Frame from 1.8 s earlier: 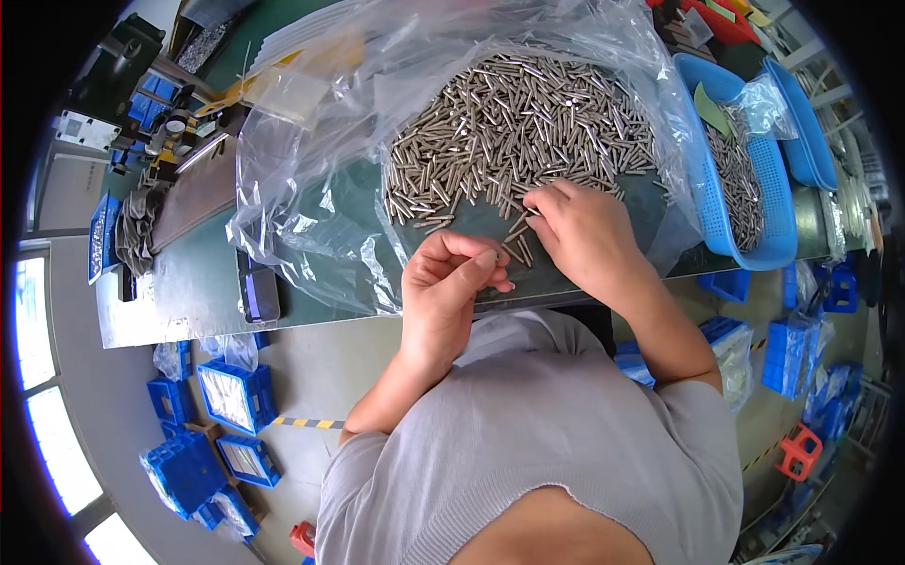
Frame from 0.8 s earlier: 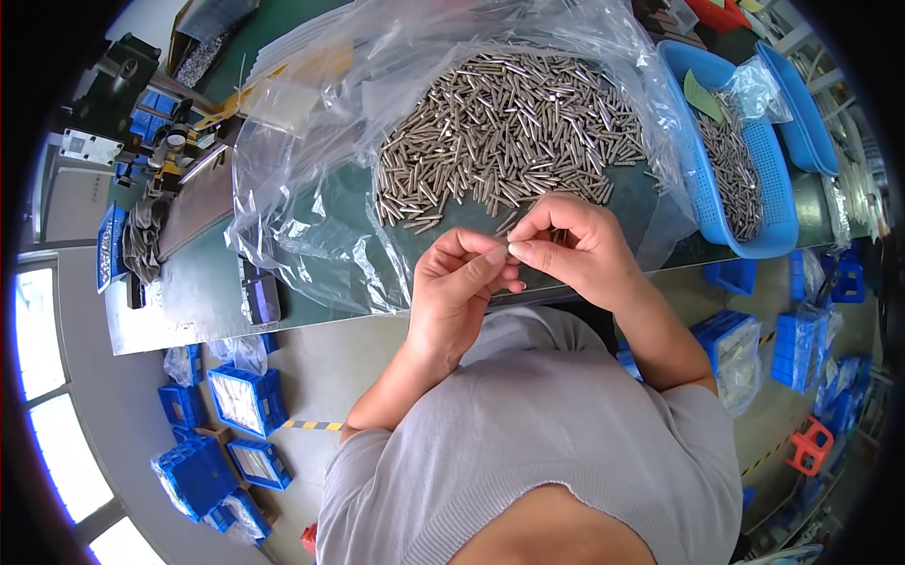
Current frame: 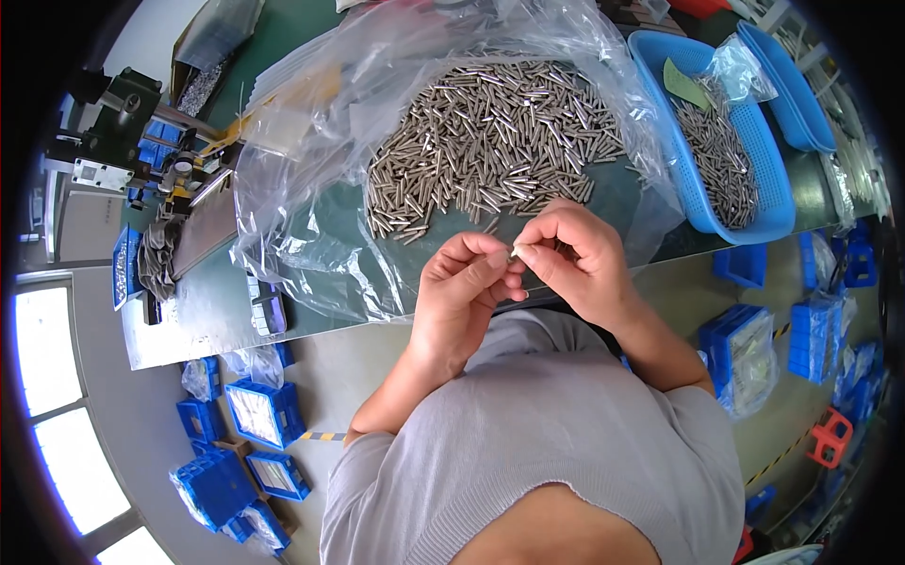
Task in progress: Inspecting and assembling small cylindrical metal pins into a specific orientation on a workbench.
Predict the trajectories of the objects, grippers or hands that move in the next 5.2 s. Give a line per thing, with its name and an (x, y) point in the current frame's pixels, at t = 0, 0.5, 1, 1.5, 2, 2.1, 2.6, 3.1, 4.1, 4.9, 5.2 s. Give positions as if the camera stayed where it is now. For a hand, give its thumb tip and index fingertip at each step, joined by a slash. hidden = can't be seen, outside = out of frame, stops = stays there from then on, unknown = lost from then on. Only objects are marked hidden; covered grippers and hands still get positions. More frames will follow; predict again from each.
small metal ring gauge: (509, 257) (520, 245) (489, 250) (471, 253) (482, 256) (485, 255) (498, 264) (501, 265) hidden (495, 266) (493, 260)
small metal pin: hidden hidden hidden hidden (537, 228) (534, 234) (508, 259) (517, 261) hidden hidden hidden
small metal pin: hidden hidden hidden hidden hidden hidden hidden (525, 219) (524, 222) (500, 263) (497, 258)
left hand: (493, 253)/(499, 248) (504, 245)/(510, 246) (476, 250)/(479, 246) (456, 252)/(456, 247) (468, 252)/(471, 250) (472, 254)/(476, 250) (487, 262)/(488, 257) (488, 260)/(489, 258) unknown
right hand: (528, 249)/(531, 244) (537, 242)/(535, 241) (730, 162)/(735, 154) (578, 226)/(585, 215) (560, 229)/(561, 220) (557, 231)/(561, 224) (528, 253)/(531, 245) (537, 252)/(542, 244) (542, 226)/(543, 214) (513, 254)/(520, 244) (500, 257)/(510, 250)

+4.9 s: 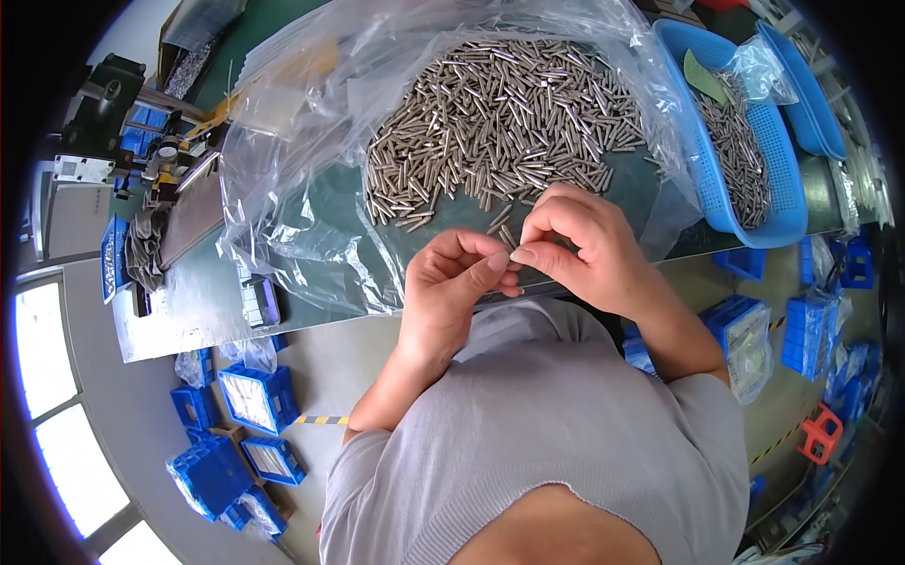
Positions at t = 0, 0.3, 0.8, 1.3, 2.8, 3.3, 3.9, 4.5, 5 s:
small metal ring gauge: (508, 260) (506, 253) (499, 248) (483, 246) (499, 249) (470, 242) (483, 244) (496, 246) (460, 241)
small metal pin: (513, 257) (510, 251) (574, 212) hidden hidden hidden hidden hidden hidden
small metal pin: hidden hidden (530, 206) (521, 205) (512, 242) hidden hidden hidden hidden
left hand: (494, 254)/(498, 250) (493, 249)/(498, 247) (489, 249)/(490, 246) (469, 244)/(472, 243) (486, 246)/(491, 244) (456, 241)/(460, 237) unknown
right hand: (527, 247)/(535, 238) (513, 250)/(524, 243) (594, 192)/(578, 193) (535, 205)/(541, 199) (529, 232)/(528, 227) (530, 213)/(519, 204) (525, 229)/(532, 224) (512, 232)/(519, 229) (510, 232)/(510, 227)

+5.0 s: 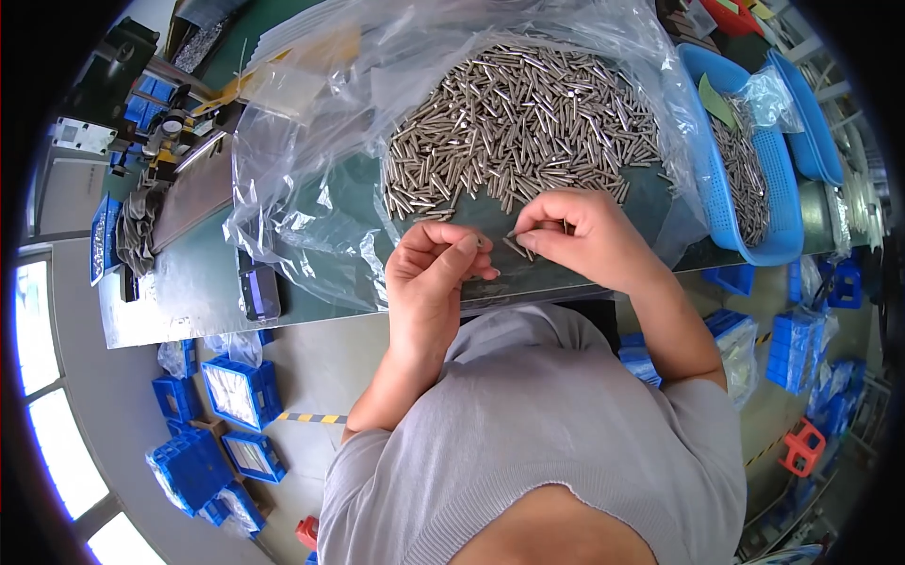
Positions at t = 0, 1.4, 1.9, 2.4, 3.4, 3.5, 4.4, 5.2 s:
small metal ring gauge: (481, 242) (515, 247) (507, 249) (465, 229) (503, 252) (503, 251) (493, 242) (518, 254)
small metal pin: hidden (521, 246) (664, 184) hidden hidden hidden hidden hidden
small metal pin: hidden hidden hidden hidden hidden hidden (539, 224) (524, 251)
left hand: (466, 241)/(467, 238) (499, 243)/(508, 240) (492, 245)/(497, 241) (448, 228)/(452, 222) (489, 248)/(493, 247) (489, 248)/(494, 247) (476, 240)/(481, 238) (503, 250)/(507, 247)
right hand: (529, 236)/(529, 231) (529, 244)/(526, 236) (683, 190)/(690, 187) (574, 235)/(577, 220) (527, 245)/(524, 241) (524, 246)/(523, 244) (560, 229)/(558, 218) (535, 245)/(542, 240)

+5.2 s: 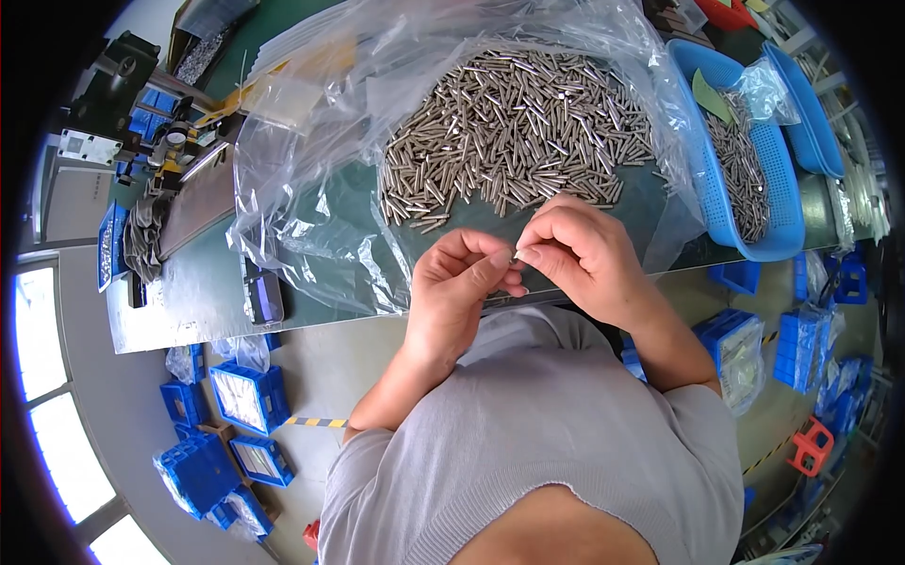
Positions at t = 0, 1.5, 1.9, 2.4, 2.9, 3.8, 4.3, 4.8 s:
small metal ring gauge: (512, 257) (478, 249) (513, 253) (526, 256) (530, 248) (536, 248) (549, 251) (536, 240)
left hand: (497, 253)/(501, 250) (465, 247)/(469, 243) (494, 249)/(502, 246) (514, 250)/(518, 248) (516, 246)/(517, 243) (524, 244)/(529, 242) (533, 244)/(535, 242) (523, 236)/(527, 235)
right hand: (528, 248)/(535, 243) (537, 226)/(541, 218) (551, 241)/(547, 234) (548, 252)/(550, 246) (735, 201)/(743, 185) (570, 240)/(570, 235) (574, 240)/(583, 236) (651, 204)/(658, 186)

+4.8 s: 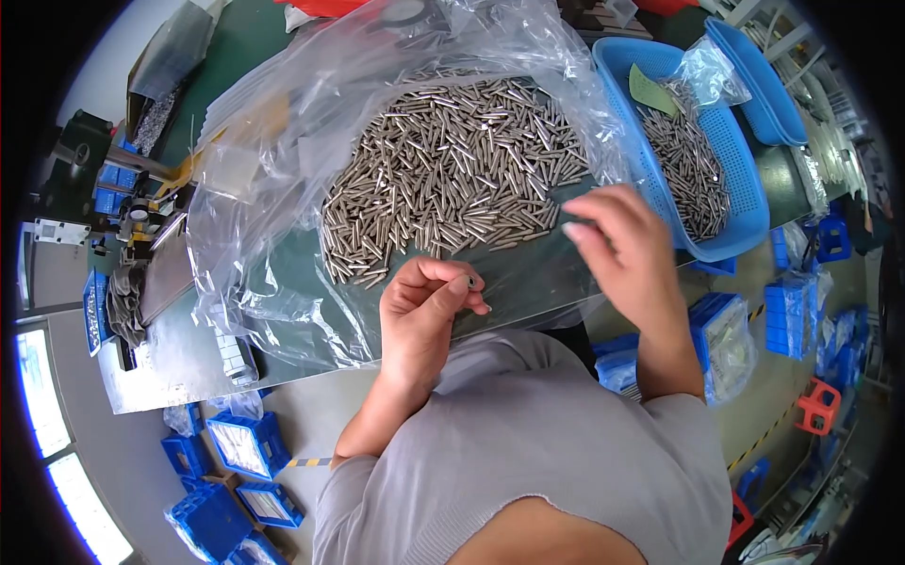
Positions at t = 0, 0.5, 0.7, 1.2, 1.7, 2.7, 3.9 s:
small metal pin: hidden hidden hidden hidden hidden (496, 256) (585, 217)
right hand: (587, 223)/(591, 203) (505, 251)/(509, 243) (513, 247)/(514, 238) (498, 277)/(488, 266) (488, 283)/(490, 275) (518, 261)/(520, 247) (592, 198)/(576, 208)

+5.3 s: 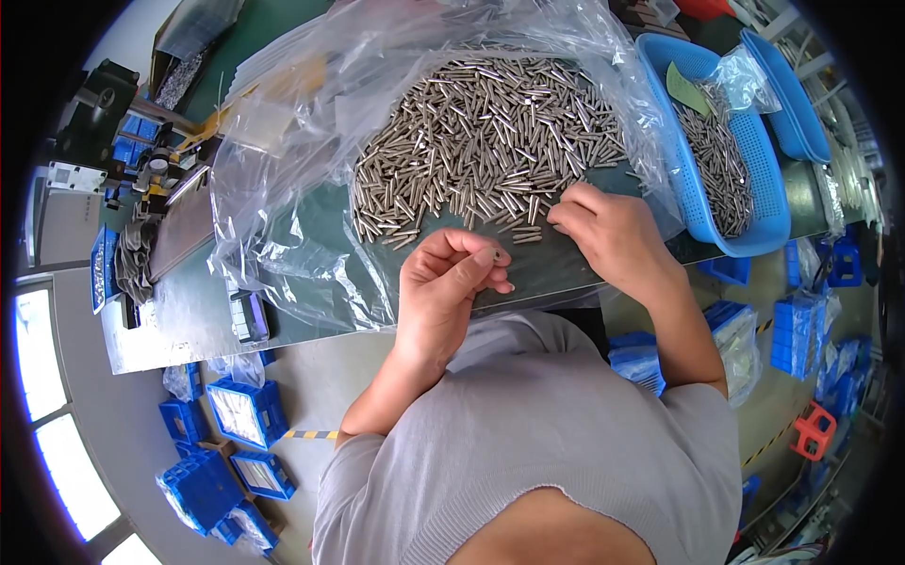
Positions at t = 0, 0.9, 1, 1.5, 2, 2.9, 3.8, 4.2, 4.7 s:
small metal ring gauge: hidden (505, 257) (510, 258) (493, 250) (491, 252) (509, 262) (490, 249) (477, 248) (496, 256)
small metal pin: (527, 240) (527, 240) (527, 240) (527, 240) (520, 240) (516, 260) (582, 219) hidden hidden
small metal pin: hidden hidden hidden hidden hidden hidden (523, 236) (510, 236) (508, 247)
right hand: (573, 227)/(565, 219) (517, 257)/(521, 249) (530, 244)/(532, 238) (555, 243)/(555, 232) (542, 242)/(546, 235) (532, 255)/(539, 249) (571, 208)/(561, 208) (519, 242)/(525, 227) (526, 231)/(522, 233)

